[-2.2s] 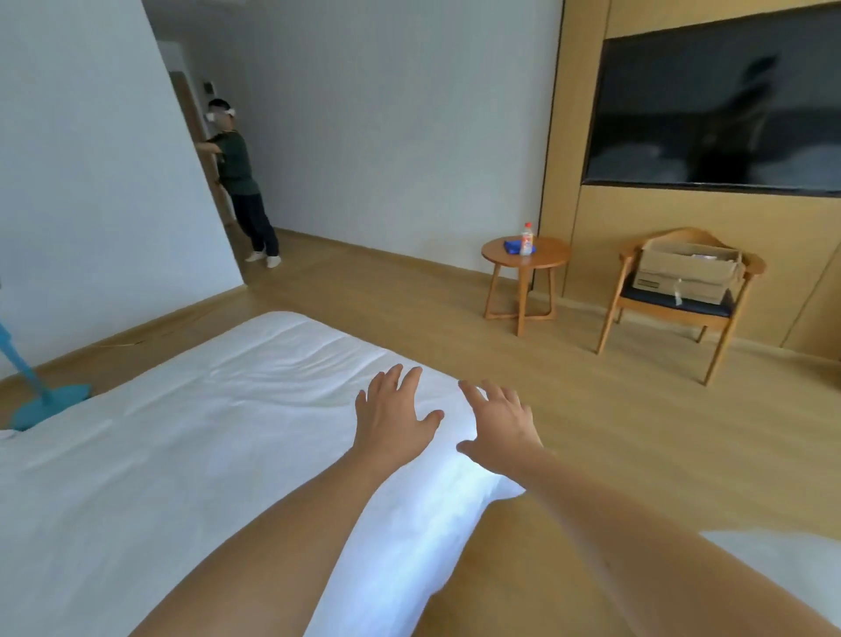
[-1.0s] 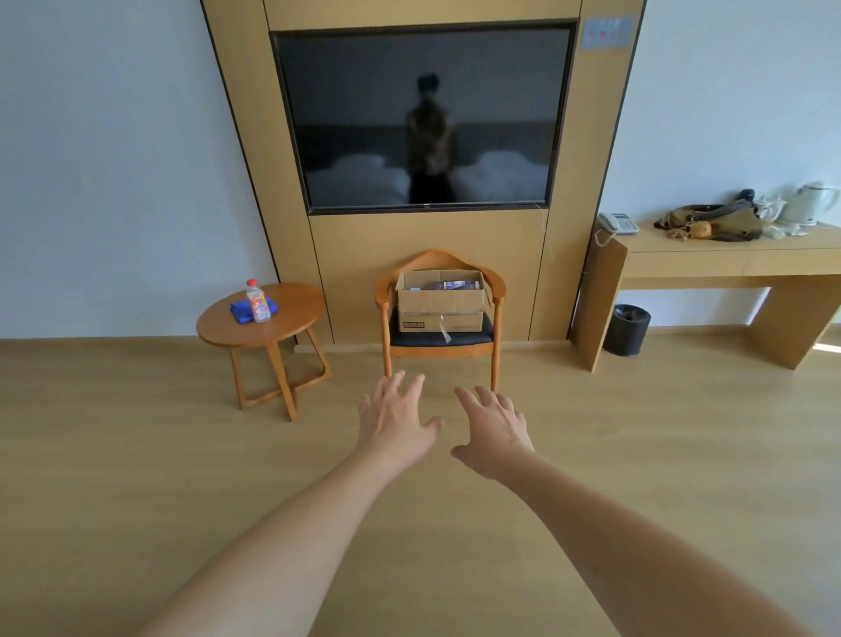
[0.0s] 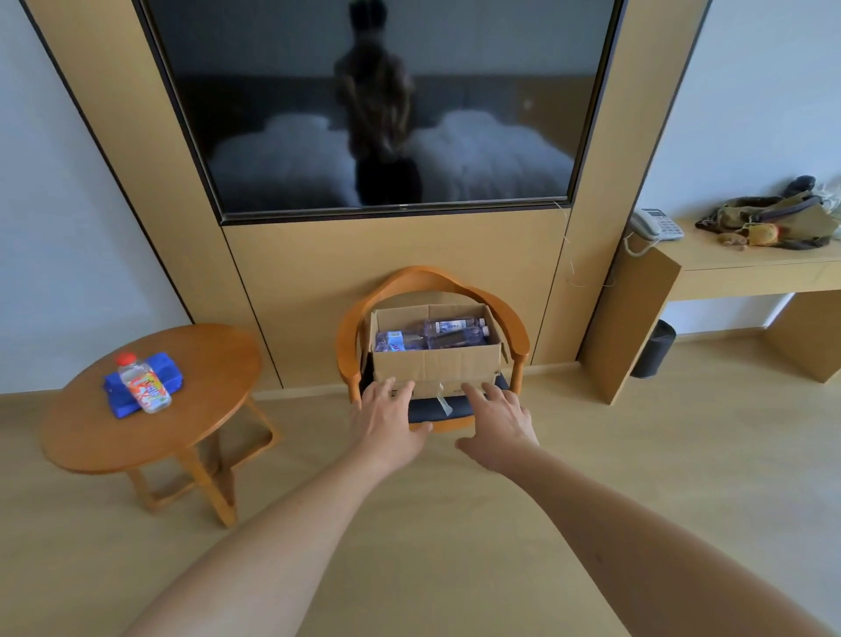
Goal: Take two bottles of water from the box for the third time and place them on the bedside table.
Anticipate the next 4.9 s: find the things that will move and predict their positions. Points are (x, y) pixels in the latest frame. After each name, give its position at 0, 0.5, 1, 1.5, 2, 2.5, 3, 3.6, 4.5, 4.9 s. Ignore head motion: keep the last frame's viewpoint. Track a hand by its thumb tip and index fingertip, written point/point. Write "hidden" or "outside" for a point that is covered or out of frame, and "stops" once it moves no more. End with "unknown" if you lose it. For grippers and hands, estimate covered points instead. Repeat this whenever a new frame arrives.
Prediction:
clear water bottle with white cap: (453, 327) (453, 327) (453, 327) (453, 327) (460, 328) (458, 334) (454, 296) (522, 226) (759, 388) outside
clear water bottle with white cap: (459, 340) (459, 340) (459, 340) (459, 340) (459, 341) (455, 351) (474, 306) (535, 256) (720, 425) outside
left hand: (429, 419)/(408, 378) (429, 335)/(414, 313) (428, 318)/(416, 306) (444, 323)/(438, 313) (438, 338)/(445, 320) (439, 337)/(446, 325) (452, 308)/(451, 299) (537, 222)/(532, 225) (757, 388)/(779, 389) outside
right hand: (457, 441)/(464, 383) (449, 350)/(450, 318) (448, 329)/(449, 311) (456, 330)/(461, 319) (464, 343)/(468, 329) (453, 350)/(465, 343) (476, 288)/(495, 298) (567, 217)/(554, 231) (839, 387)/(820, 406) outside

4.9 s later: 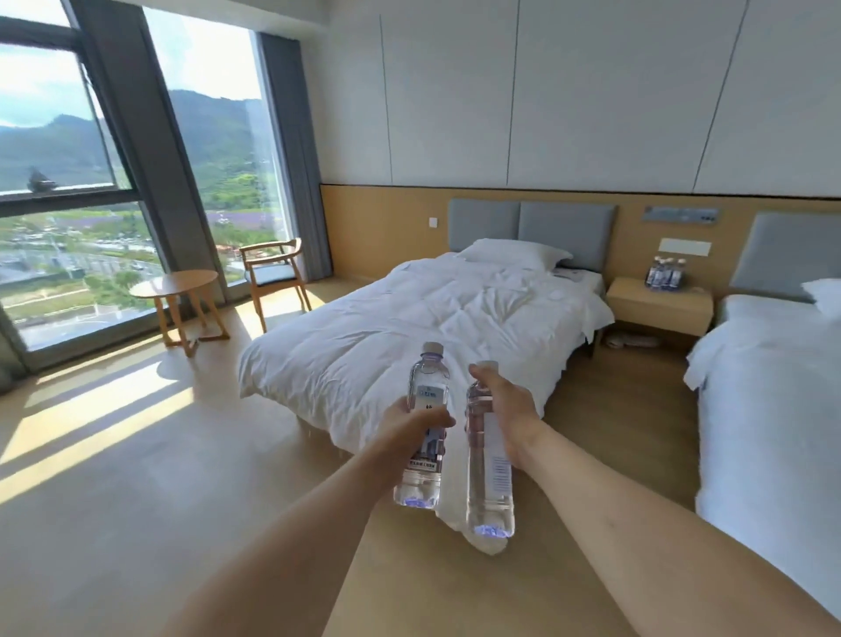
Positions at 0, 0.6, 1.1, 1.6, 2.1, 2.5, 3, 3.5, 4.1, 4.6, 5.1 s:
clear water bottle with white cap: (423, 428) (571, 355) (596, 308) (644, 276) (658, 254) (654, 238) (667, 234) (670, 235) (659, 241) (657, 255) (663, 267)
clear water bottle with white cap: (489, 452) (618, 378) (635, 321) (676, 283) (685, 259) (679, 243) (688, 236) (691, 237) (677, 246) (676, 255) (676, 262)
left hand: (452, 427)/(441, 419) (596, 358)/(587, 350) (615, 310)/(611, 307) (663, 276)/(653, 278) (674, 254)/(666, 256) (666, 240)/(661, 241) (678, 236)/(673, 237) (681, 236)/(674, 240) (669, 240)/(661, 244) (657, 259)/(655, 259) (662, 271)/(663, 270)
right hand: (466, 367)/(468, 389) (613, 318)/(609, 340) (643, 277)/(638, 296) (677, 250)/(672, 265) (685, 233)/(681, 246) (681, 223)/(678, 234) (688, 219)/(685, 230) (689, 224)/(688, 232) (674, 239)/(677, 245) (672, 256)/(681, 254) (673, 262)/(679, 264)

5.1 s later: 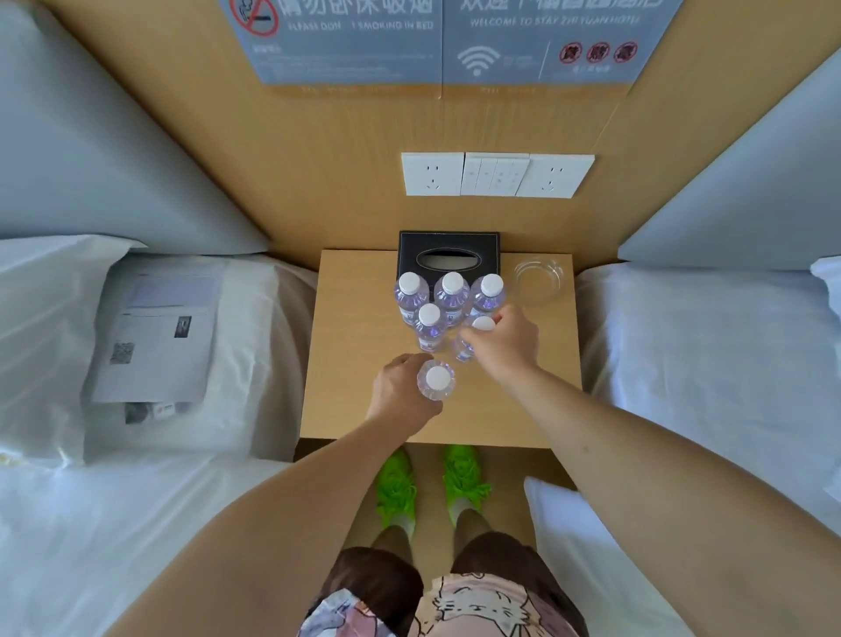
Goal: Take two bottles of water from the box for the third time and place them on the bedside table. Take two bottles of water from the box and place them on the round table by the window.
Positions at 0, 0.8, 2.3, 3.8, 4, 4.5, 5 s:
clear water bottle with white cap: (435, 380) (455, 357) (444, 361) hidden hidden hidden hidden
left hand: (435, 405)/(437, 368) (447, 378)/(445, 343) (404, 293)/(398, 256) unknown
right hand: (465, 329)/(487, 323) (461, 318)/(482, 318) (468, 287)/(483, 245) unknown

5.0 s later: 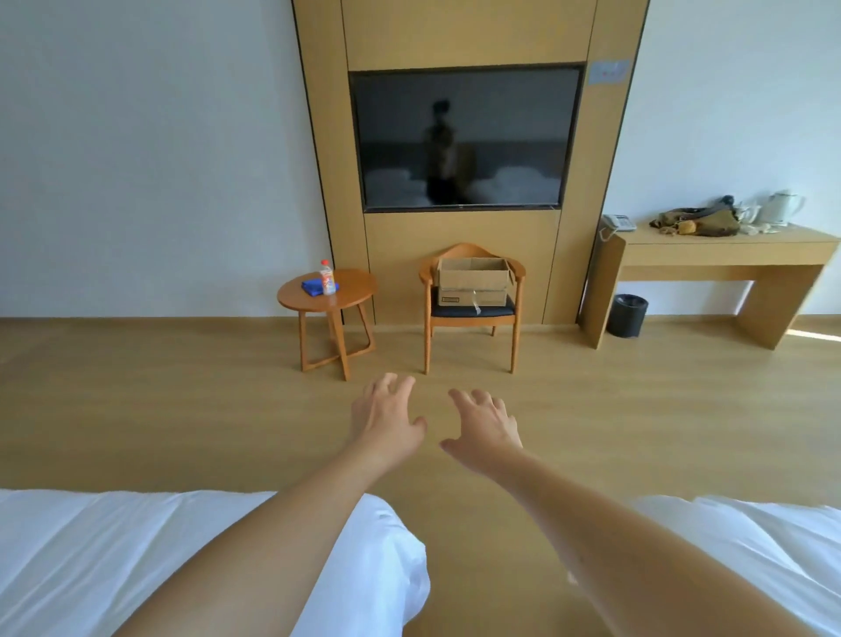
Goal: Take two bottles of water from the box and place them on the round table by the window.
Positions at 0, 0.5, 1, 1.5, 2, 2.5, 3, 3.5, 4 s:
left hand: (422, 415)/(408, 376) (481, 328)/(471, 304) (485, 290)/(478, 275) (468, 259)/(463, 249) (465, 246)/(463, 239) (459, 245)/(456, 240) (453, 253)/(452, 250) (457, 269)/(455, 268) (453, 278)/(453, 272)
right hand: (443, 442)/(451, 389) (497, 338)/(503, 309) (492, 298)/(497, 278) (474, 267)/(482, 253) (474, 253)/(479, 243) (470, 250)/(474, 244) (462, 255)/(468, 253) (465, 271)/(472, 274) (456, 276)/(456, 282)

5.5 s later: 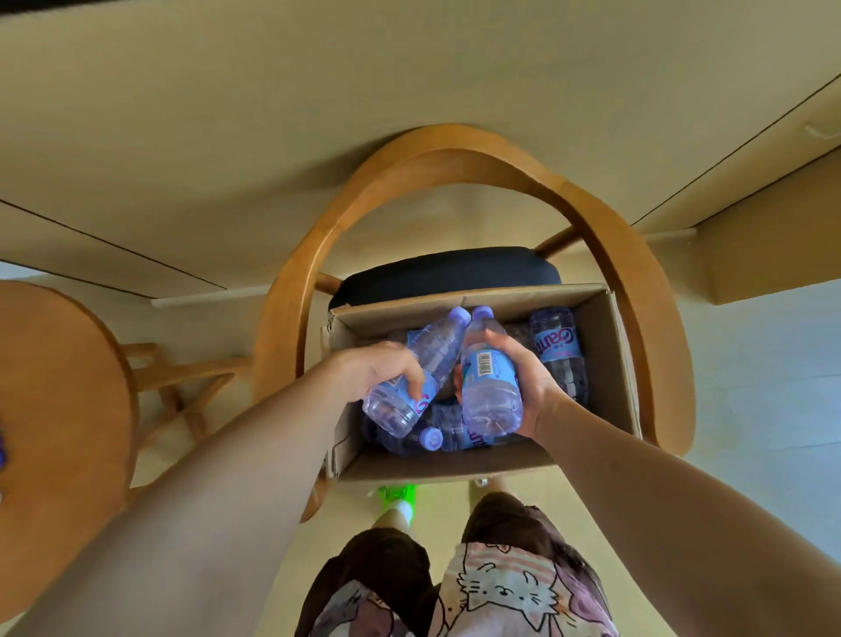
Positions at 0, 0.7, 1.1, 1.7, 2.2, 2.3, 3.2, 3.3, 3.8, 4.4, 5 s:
water bottle with blue cap and blue label: (415, 374) (632, 289) hidden hidden hidden hidden hidden hidden hidden hidden hidden
water bottle with blue cap and blue label: (488, 374) (706, 408) outside hidden hidden hidden hidden hidden hidden hidden hidden
left hand: (417, 399)/(420, 381) (805, 388)/(715, 295) unknown
right hand: (479, 335)/(460, 358) (774, 351)/(664, 336) unknown

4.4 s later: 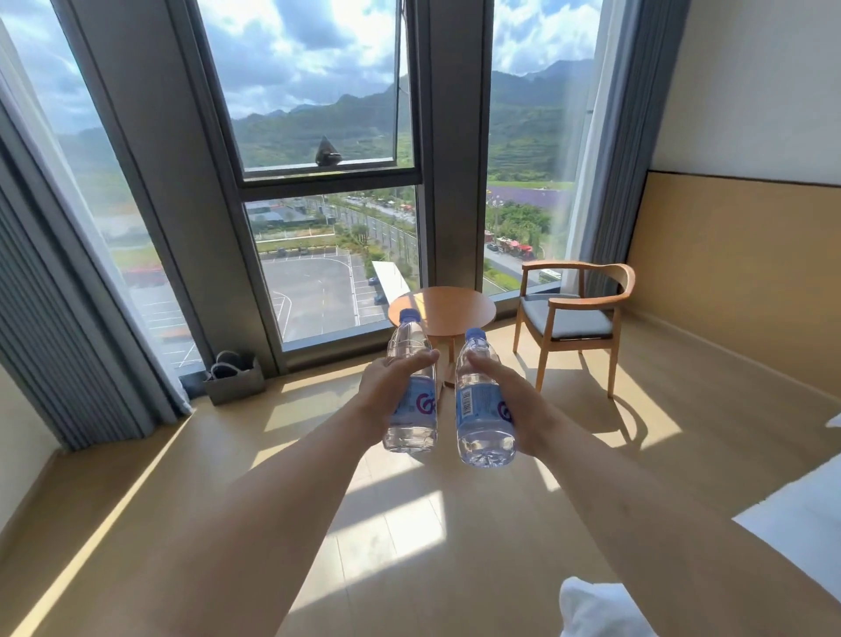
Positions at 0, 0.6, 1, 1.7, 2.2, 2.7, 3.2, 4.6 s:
water bottle with blue cap and blue label: (410, 384) (423, 269) (420, 251) (426, 231) (434, 230) (428, 249) (418, 268) (418, 269)
water bottle with blue cap and blue label: (482, 401) (462, 285) (450, 264) (448, 243) (454, 238) (448, 256) (435, 278) (428, 268)
left hand: (441, 355)/(428, 365) (440, 254)/(431, 265) (434, 238)/(425, 247) (438, 224)/(431, 230) (443, 224)/(434, 232) (434, 250)/(427, 252) (421, 274)/(419, 272) (417, 265)/(410, 257)
right hand: (466, 357)/(458, 377) (453, 256)/(449, 275) (446, 241)/(442, 258) (442, 229)/(442, 244) (449, 224)/(452, 240) (443, 248)/(448, 254) (429, 276)/(437, 276) (430, 265)/(430, 258)

